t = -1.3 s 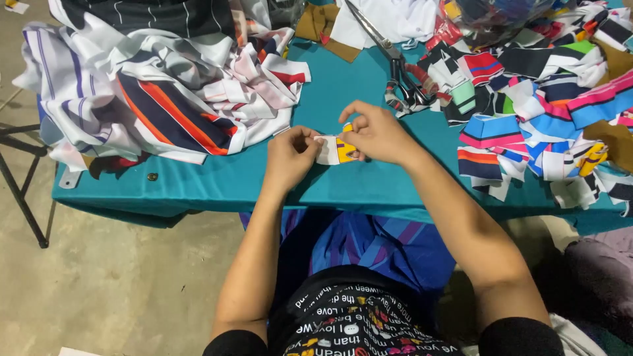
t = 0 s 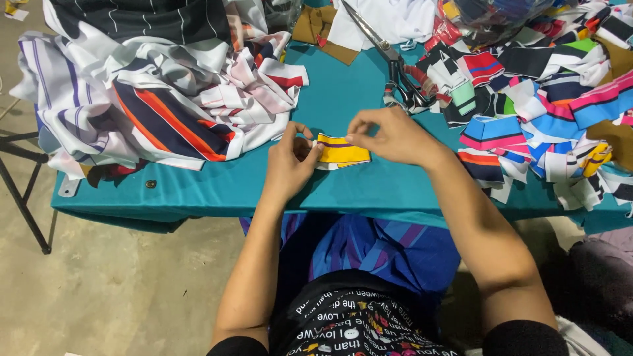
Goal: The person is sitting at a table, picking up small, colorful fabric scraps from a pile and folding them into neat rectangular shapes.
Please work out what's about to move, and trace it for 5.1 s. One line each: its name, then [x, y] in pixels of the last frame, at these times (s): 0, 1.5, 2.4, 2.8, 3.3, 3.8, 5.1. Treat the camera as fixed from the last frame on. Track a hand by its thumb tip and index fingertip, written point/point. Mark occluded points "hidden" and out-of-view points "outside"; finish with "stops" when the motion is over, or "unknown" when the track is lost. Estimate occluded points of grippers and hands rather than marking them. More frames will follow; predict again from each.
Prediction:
yellow striped fabric scrap: [341, 151] [343, 156] [347, 106] [347, 111] [350, 107] [351, 107] [360, 103]
left hand: [321, 147]/[311, 139] [325, 148]/[318, 146] [345, 112]/[351, 93] [341, 106]/[346, 98] [349, 111]/[351, 101] [344, 106]/[347, 98] [344, 113]/[347, 108]
right hand: [349, 139]/[349, 137] [322, 135]/[317, 136] [352, 114]/[358, 109] [349, 111]/[352, 107] [354, 108]/[353, 103] [357, 105]/[358, 100] [374, 88]/[375, 85]

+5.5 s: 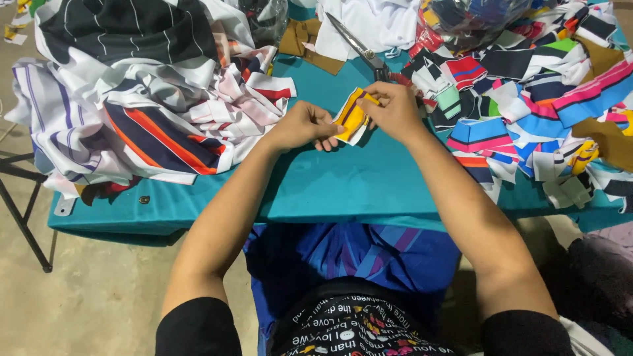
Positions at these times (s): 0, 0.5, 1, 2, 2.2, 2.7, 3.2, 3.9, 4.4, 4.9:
yellow striped fabric scrap: [354, 116] [354, 115] [354, 124] [350, 118] [345, 121] [339, 117] [340, 122] [340, 119] [347, 119] [348, 117]
left hand: [344, 131]/[340, 135] [341, 128]/[336, 139] [349, 125]/[354, 117] [342, 120]/[344, 124] [337, 115]/[339, 120] [335, 108]/[337, 118] [339, 110]/[340, 118] [337, 119]/[336, 113] [339, 119]/[344, 113] [339, 114]/[342, 88]
right hand: [362, 102]/[359, 100] [364, 94]/[362, 96] [359, 103]/[356, 106] [361, 96]/[355, 96] [353, 105]/[351, 102] [338, 126]/[337, 120] [345, 111]/[342, 102] [348, 116]/[344, 104] [354, 114]/[350, 109] [349, 115]/[354, 113]

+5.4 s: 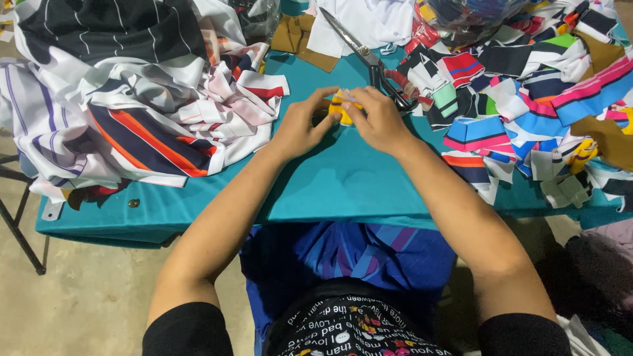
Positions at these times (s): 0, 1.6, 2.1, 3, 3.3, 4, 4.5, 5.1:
yellow striped fabric scrap: [341, 108] outside hidden hidden hidden hidden hidden hidden
large tailor scissors: [369, 59] [369, 59] [369, 59] [369, 59] [369, 59] [347, 35] [340, 42] [324, 61]
left hand: [339, 115]/[342, 89] [357, 77]/[360, 83] [365, 92]/[369, 93] [370, 115]/[376, 99] [362, 105]/[367, 94] [324, 69]/[322, 63] [330, 52]/[340, 55] [326, 56]/[327, 67]
right hand: [345, 104]/[346, 105] [479, 25]/[472, 16] unknown

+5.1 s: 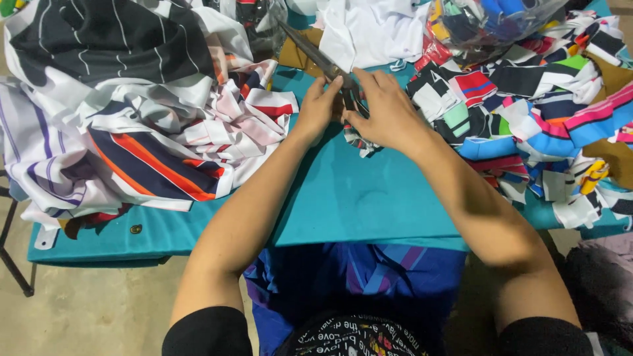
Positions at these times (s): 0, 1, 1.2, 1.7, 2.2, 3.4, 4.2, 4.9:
large tailor scissors: [341, 81] [357, 61] [348, 61] stops
long blue and pink fabric strip: [549, 138] [549, 138] [549, 138] [527, 124] [551, 130] [507, 101] [420, 110] [411, 114]
navy and orange fabric strip: [481, 187] [481, 187] [481, 187] [481, 187] [477, 177] [464, 162] stops
left hand: [342, 75]/[341, 85] [376, 110]/[358, 121] [380, 116]/[368, 125] [438, 146]/[431, 143] [484, 161]/[473, 159] [421, 67]/[420, 77] [402, 134]/[417, 113] [399, 119]/[397, 117]
right hand: [346, 111]/[355, 69] [378, 91]/[371, 68] [457, 96]/[448, 58] [511, 118]/[521, 112] [532, 113]/[543, 119] [556, 106]/[560, 112] [532, 110]/[521, 131] [516, 117]/[521, 128]

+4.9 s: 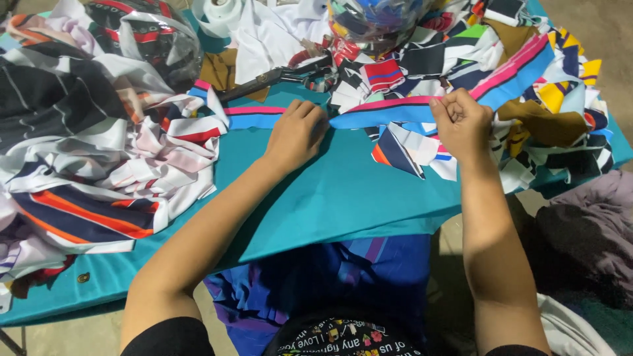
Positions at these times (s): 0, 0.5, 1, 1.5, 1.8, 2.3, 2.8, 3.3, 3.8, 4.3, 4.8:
long blue and pink fabric strip: [334, 117] [260, 106] [272, 109] [260, 113] [264, 113] [256, 127] [266, 85] [275, 86] [271, 134] [274, 116] [265, 124]
navy and orange fabric strip: [397, 152] [392, 151] [416, 79] stops
left hand: [324, 123]/[322, 122] [212, 95]/[215, 96] [274, 127]/[276, 119] [268, 117]/[260, 120] [265, 114]/[264, 121] [236, 108]/[248, 103] [295, 138]/[300, 146] [299, 142]/[311, 155] [260, 112]/[264, 107] [255, 113]/[270, 120] [235, 115]/[247, 135]
right hand: [436, 100]/[442, 109] [400, 155]/[414, 135] [439, 86]/[455, 66] [279, 99]/[275, 101] [279, 127]/[263, 102] [265, 145]/[289, 152] [230, 41]/[215, 19] [247, 61]/[232, 31] [240, 125]/[244, 134] [256, 106]/[255, 115] [274, 132]/[274, 124]

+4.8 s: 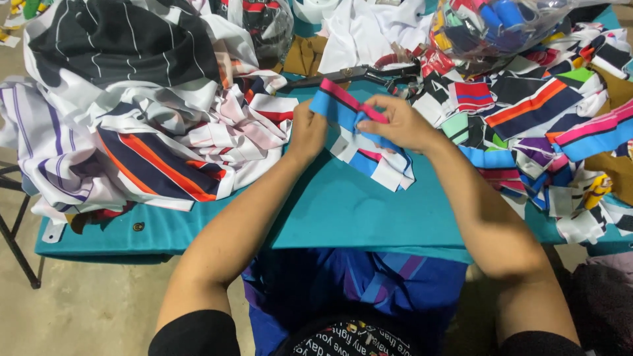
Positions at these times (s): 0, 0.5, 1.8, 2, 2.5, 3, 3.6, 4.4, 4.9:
long blue and pink fabric strip: [354, 119] [345, 114] [352, 122] [366, 132] [348, 110] [365, 99] [359, 115] [343, 100] [343, 108]
left hand: [321, 103]/[326, 125] [303, 101]/[309, 119] [329, 113]/[336, 100] [356, 139]/[374, 101] [313, 100]/[322, 95] [340, 119]/[352, 93] [333, 127]/[353, 87] [308, 101]/[326, 75] [334, 98]/[340, 86]
right hand: [356, 128]/[356, 120] [363, 136]/[373, 138] [363, 129]/[363, 128] [365, 132]/[365, 131] [369, 123]/[367, 120] [394, 85]/[384, 81] [373, 122]/[358, 110] [393, 84]/[388, 90] [369, 114]/[366, 106]

